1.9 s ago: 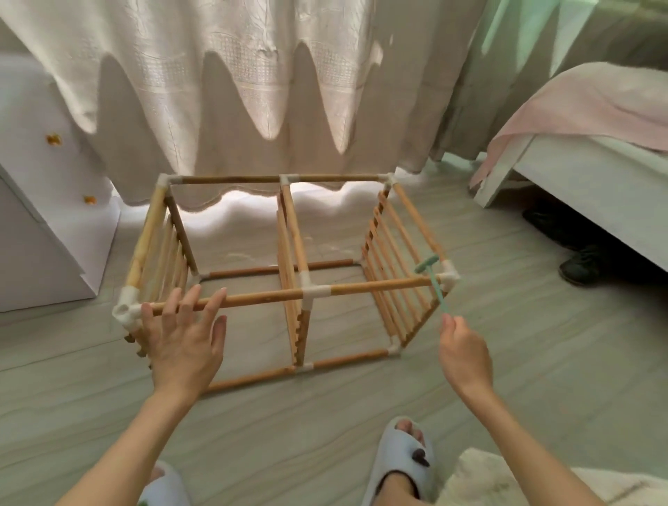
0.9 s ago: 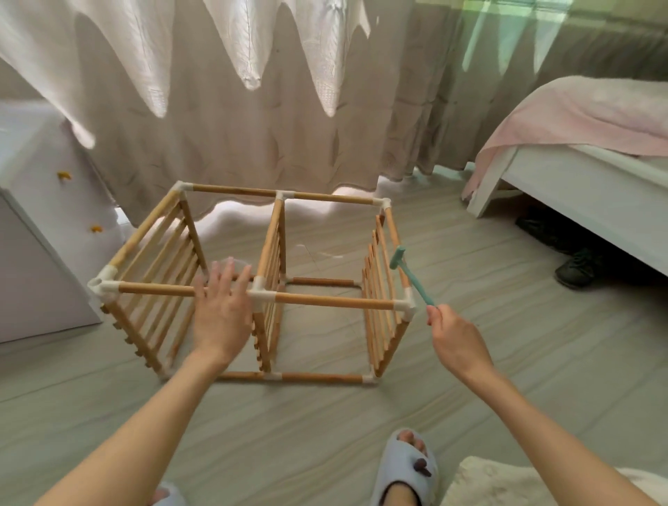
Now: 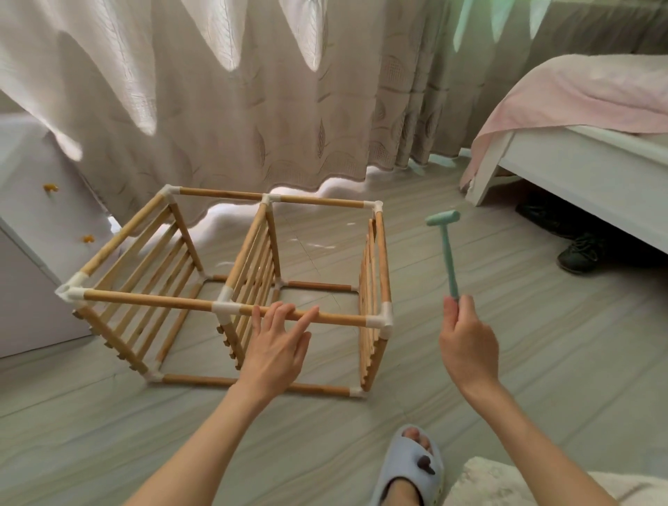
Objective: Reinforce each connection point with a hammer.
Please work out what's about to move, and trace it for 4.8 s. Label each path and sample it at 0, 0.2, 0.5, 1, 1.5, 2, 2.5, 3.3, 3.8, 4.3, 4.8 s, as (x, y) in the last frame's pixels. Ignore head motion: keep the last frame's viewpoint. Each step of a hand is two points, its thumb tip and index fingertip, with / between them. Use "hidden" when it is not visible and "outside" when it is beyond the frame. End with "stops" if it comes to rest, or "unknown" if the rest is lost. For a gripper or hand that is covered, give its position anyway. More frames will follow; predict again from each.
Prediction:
wooden slatted shelf: (248, 287) (240, 291) (211, 297) (200, 299) (207, 300) (199, 299) (198, 299) (192, 294) (186, 294) (214, 272) (205, 273)
small teal hammer: (449, 259) (412, 288) (404, 284) (381, 257) (342, 314) (330, 271) (314, 326) (297, 322) (290, 322) (208, 285) (224, 283)
left hand: (306, 335)/(313, 309) (292, 334)/(297, 320) (195, 335)/(202, 353) (306, 336)/(309, 308) (236, 347)/(240, 331) (207, 356)/(217, 332) (208, 357)/(217, 333) (121, 322)/(135, 344) (263, 339)/(251, 346) (173, 352)/(170, 342) (164, 348)/(158, 327)
right hand: (447, 298)/(444, 313) (427, 314)/(427, 332) (419, 312)/(414, 324) (395, 286)/(387, 298) (359, 331)/(355, 350) (341, 316)/(339, 339) (330, 346)/(335, 365) (323, 347)/(326, 373) (313, 343)/(315, 369) (230, 311)/(235, 336) (214, 328)/(222, 344)

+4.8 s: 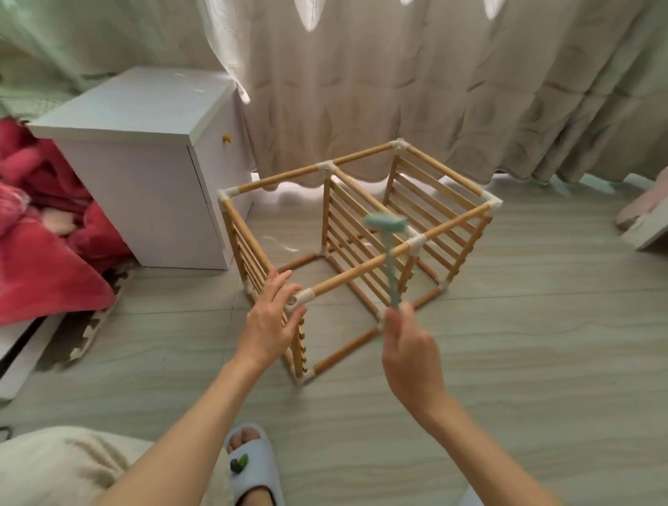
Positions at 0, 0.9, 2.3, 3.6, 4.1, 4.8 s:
wooden slatted shelf: (353, 248) (353, 250) (358, 246) (365, 245) (367, 243) (316, 230)
small teal hammer: (390, 266) (409, 255) (444, 248) (484, 217) (351, 238) (177, 324)
left hand: (303, 307)/(302, 287) (304, 306)/(302, 294) (302, 306)/(305, 296) (289, 297)/(295, 288) (290, 265)/(268, 224) (175, 331)/(180, 327)
right hand: (374, 308)/(372, 325) (423, 277)/(415, 299) (454, 268)/(446, 290) (469, 249)/(458, 263) (370, 263)/(367, 271) (233, 268)/(237, 235)

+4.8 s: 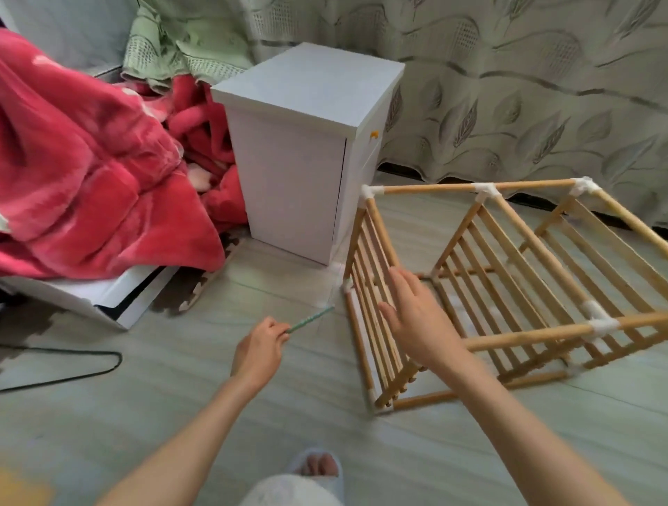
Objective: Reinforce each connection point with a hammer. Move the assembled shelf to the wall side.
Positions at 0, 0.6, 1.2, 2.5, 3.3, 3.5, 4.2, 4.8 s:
wooden slatted shelf: (496, 287) (450, 272) (508, 283) (666, 332) outside outside outside outside
small teal hammer: (292, 328) (279, 362) (262, 374) stops
left hand: (286, 331)/(289, 327) (272, 366)/(273, 359) (328, 314)/(326, 303) (542, 152)/(542, 143) (593, 149)/(601, 164) (659, 116)/(665, 135) outside outside
right hand: (378, 298)/(388, 259) (384, 299)/(392, 257) (401, 288)/(406, 294) outside outside outside outside outside

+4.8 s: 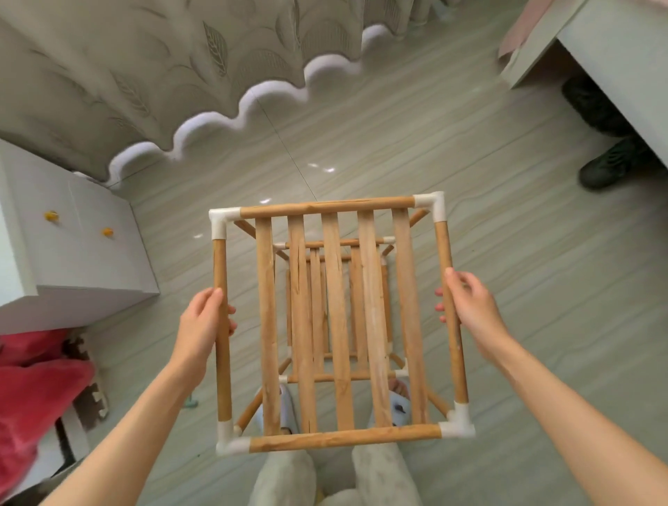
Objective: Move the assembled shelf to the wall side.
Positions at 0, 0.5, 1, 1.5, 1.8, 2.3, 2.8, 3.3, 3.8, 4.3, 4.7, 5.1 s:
wooden slatted shelf: (336, 323) (335, 322) (337, 318) (337, 321) (335, 323) (340, 333) (367, 296) (361, 293) (358, 290) (351, 305) (353, 310) (372, 329)
left hand: (218, 286)/(228, 286) (211, 203)/(232, 203) (219, 198)/(243, 197) (228, 196)/(249, 193) (233, 193)/(254, 193) (293, 210)/(295, 193) (466, 225)/(449, 230) (473, 232)/(455, 239) (477, 238)/(460, 248) (485, 260)/(464, 272) (482, 262)/(464, 268) (374, 244)/(369, 212)
right hand: (447, 267)/(441, 273) (428, 190)/(418, 197) (435, 196)/(431, 198) (442, 202)/(438, 208) (448, 211)/(446, 219) (460, 233)/(450, 235) (453, 241)/(450, 246) (420, 254)/(420, 252) (423, 264)/(420, 262) (426, 284)/(418, 286) (434, 277)/(425, 283) (475, 271)/(476, 259)

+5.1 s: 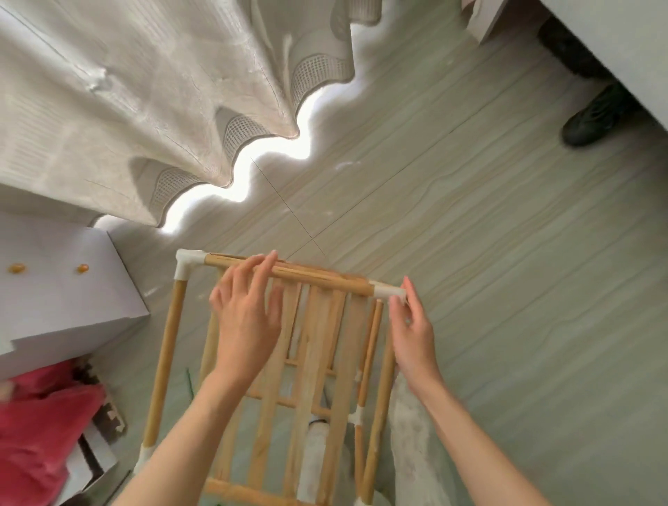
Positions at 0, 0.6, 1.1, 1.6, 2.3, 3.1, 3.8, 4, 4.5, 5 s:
wooden slatted shelf: (282, 376) (268, 374) (268, 384) (276, 371) (307, 312) (297, 326) (336, 230) (338, 233) (336, 249) (340, 251)
left hand: (279, 285)/(270, 252) (210, 286)/(183, 246) (167, 351)/(162, 319) (152, 416)/(174, 409) (189, 361)/(201, 354) (170, 289)/(184, 276) (253, 204)/(243, 179) (261, 201)/(256, 177) (272, 216)/(265, 201) (277, 352)/(275, 347)
right hand: (397, 294)/(404, 275) (392, 282)/(406, 263) (383, 364)/(386, 350) (368, 451)/(353, 448) (415, 412)/(400, 415) (455, 329)/(443, 329) (424, 193)/(436, 178) (416, 181)/(417, 174) (408, 203)/(415, 188) (409, 347)/(414, 342)

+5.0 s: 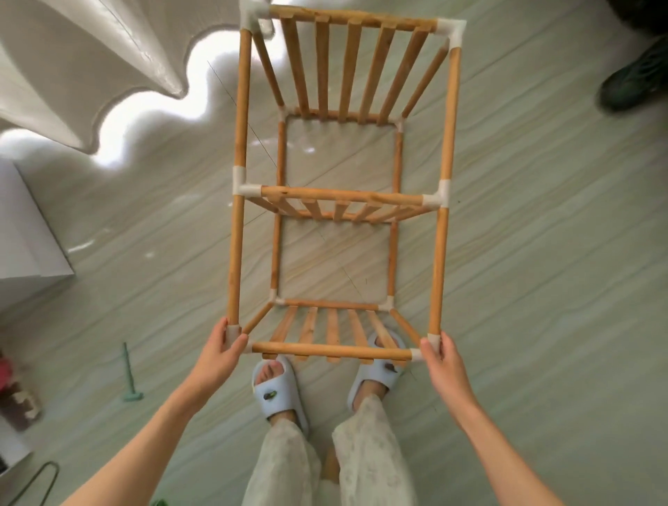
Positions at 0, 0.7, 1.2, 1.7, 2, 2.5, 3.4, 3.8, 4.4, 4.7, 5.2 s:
wooden slatted shelf: (339, 203) (326, 309) (323, 321) (341, 266) (355, 271) hidden hidden hidden hidden hidden hidden
left hand: (245, 335)/(241, 328) (57, 321)/(77, 295) (135, 195)/(130, 167) (170, 232)/(167, 192) (157, 219)/(169, 180) unknown
right hand: (422, 336)/(425, 329) (589, 306)/(581, 268) (536, 212)/(547, 172) (520, 261)/(502, 274) (559, 265)/(539, 281) unknown

